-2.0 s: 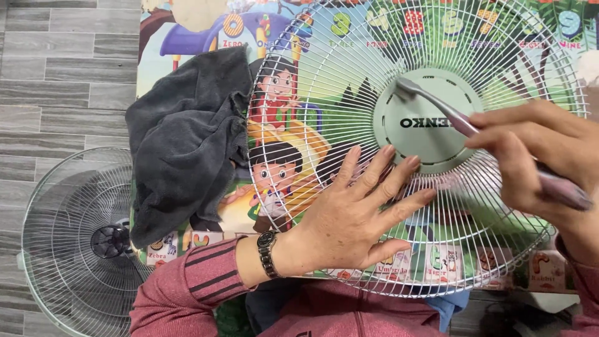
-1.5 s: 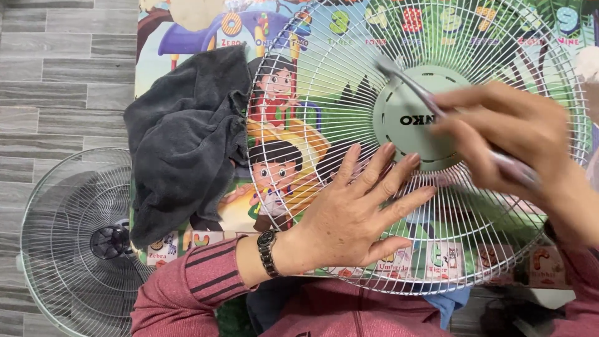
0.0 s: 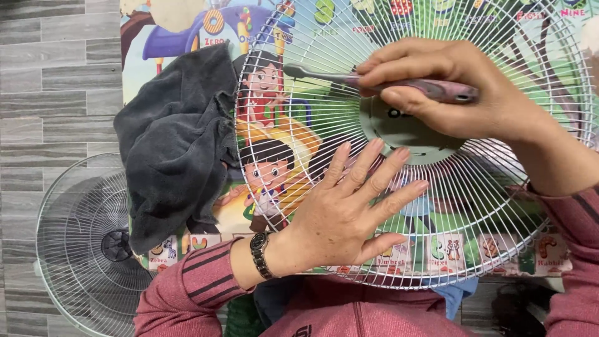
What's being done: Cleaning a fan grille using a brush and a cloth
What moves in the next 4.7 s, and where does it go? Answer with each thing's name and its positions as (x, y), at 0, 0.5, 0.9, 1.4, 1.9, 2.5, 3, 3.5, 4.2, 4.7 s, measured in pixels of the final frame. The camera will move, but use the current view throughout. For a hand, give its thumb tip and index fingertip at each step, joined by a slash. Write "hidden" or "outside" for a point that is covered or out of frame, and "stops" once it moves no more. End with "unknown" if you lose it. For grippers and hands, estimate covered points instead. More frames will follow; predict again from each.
pink and gray toothbrush: (379, 83) (390, 98) (402, 92) (400, 111) (421, 89) (393, 97) (446, 91) (466, 96) (433, 108) (408, 123)
right hand: (387, 101)/(366, 90) (406, 101)/(390, 105) (409, 95)/(391, 102) (398, 107)/(393, 129) (426, 79)/(414, 99) (398, 98)/(381, 101) (451, 58)/(439, 87) (494, 60)/(465, 100) (441, 103)/(429, 117) (414, 134)/(396, 129)

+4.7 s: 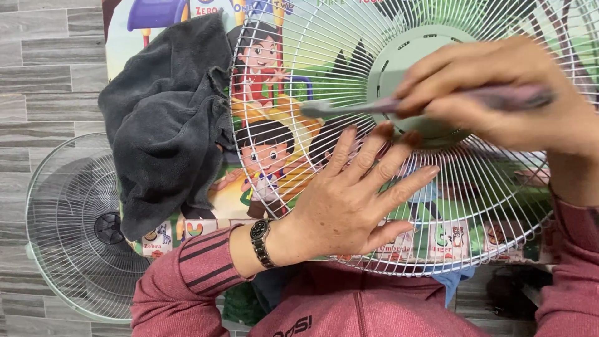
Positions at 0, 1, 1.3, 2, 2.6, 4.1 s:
pink and gray toothbrush: (423, 103) (445, 96) (480, 75) (439, 103) (500, 69) (474, 86)
left hand: (413, 218)/(431, 165) (412, 218)/(430, 165) (406, 210)/(414, 185) (395, 207)/(392, 207) (395, 206)/(393, 205) (299, 98)/(305, 105)
right hand: (429, 116)/(410, 110) (452, 75)/(441, 104) (506, 43)/(505, 60) (447, 91)/(438, 115) (558, 57)/(540, 51) (510, 80)/(502, 42)

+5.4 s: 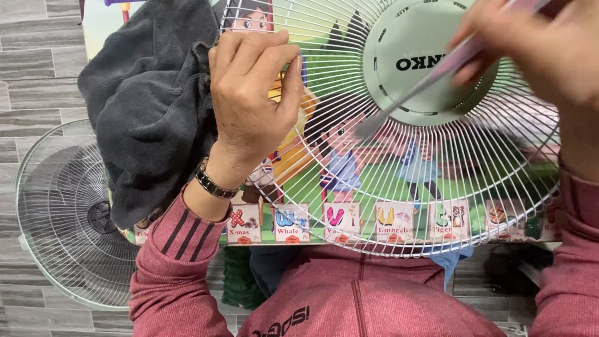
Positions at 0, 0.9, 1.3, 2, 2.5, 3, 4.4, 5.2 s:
pink and gray toothbrush: (459, 56) (477, 53) (484, 52) (446, 80) (452, 75) (488, 45) (487, 70) outside
left hand: (298, 60)/(300, 55) (297, 61)/(301, 56) (298, 61)/(301, 57) (298, 62)/(304, 55) (297, 63)/(304, 55) (297, 63)/(304, 55) (297, 62)/(302, 52) (283, 60)/(288, 53)

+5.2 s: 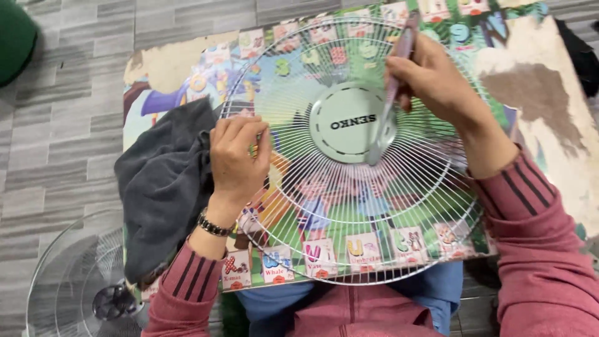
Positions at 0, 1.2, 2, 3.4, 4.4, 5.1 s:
pink and gray toothbrush: (395, 82) (396, 78) (393, 88) (374, 136) (384, 105) (388, 107)
right hand: (388, 63)/(392, 62) (391, 54)/(395, 54) (387, 65)/(389, 65) (367, 118)/(364, 115) (378, 83)/(377, 105) (377, 94)/(381, 112)

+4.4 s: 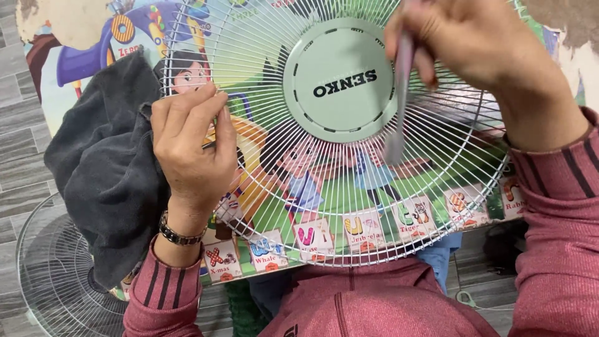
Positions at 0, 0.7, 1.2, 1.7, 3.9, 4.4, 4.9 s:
pink and gray toothbrush: (404, 58) (411, 61) (430, 33) (427, 62) (454, 15) hidden hidden
right hand: (397, 20)/(393, 58) (395, 40)/(400, 69) outside/(410, 19) (412, 26)/(397, 32) outside/(425, 14) unknown

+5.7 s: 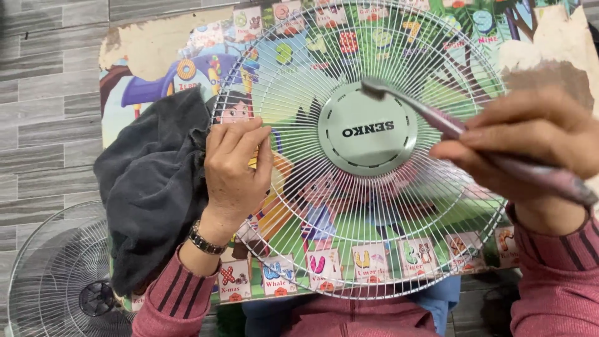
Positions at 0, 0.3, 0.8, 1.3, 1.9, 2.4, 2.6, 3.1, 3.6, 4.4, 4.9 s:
pink and gray toothbrush: (463, 134) (469, 157) (397, 138) (398, 130) (398, 134) (397, 135) (396, 138) (409, 111) (381, 135) (369, 162) (356, 144)
right hand: (444, 151)/(474, 140) (442, 167)/(468, 162) (390, 158)/(393, 145) (389, 152)/(380, 138) (387, 155)/(379, 141) (385, 157)/(378, 144) (384, 160)/(377, 146) (397, 137)/(402, 129) (368, 161)/(375, 155) (354, 191)/(364, 182) (345, 178)/(353, 164)

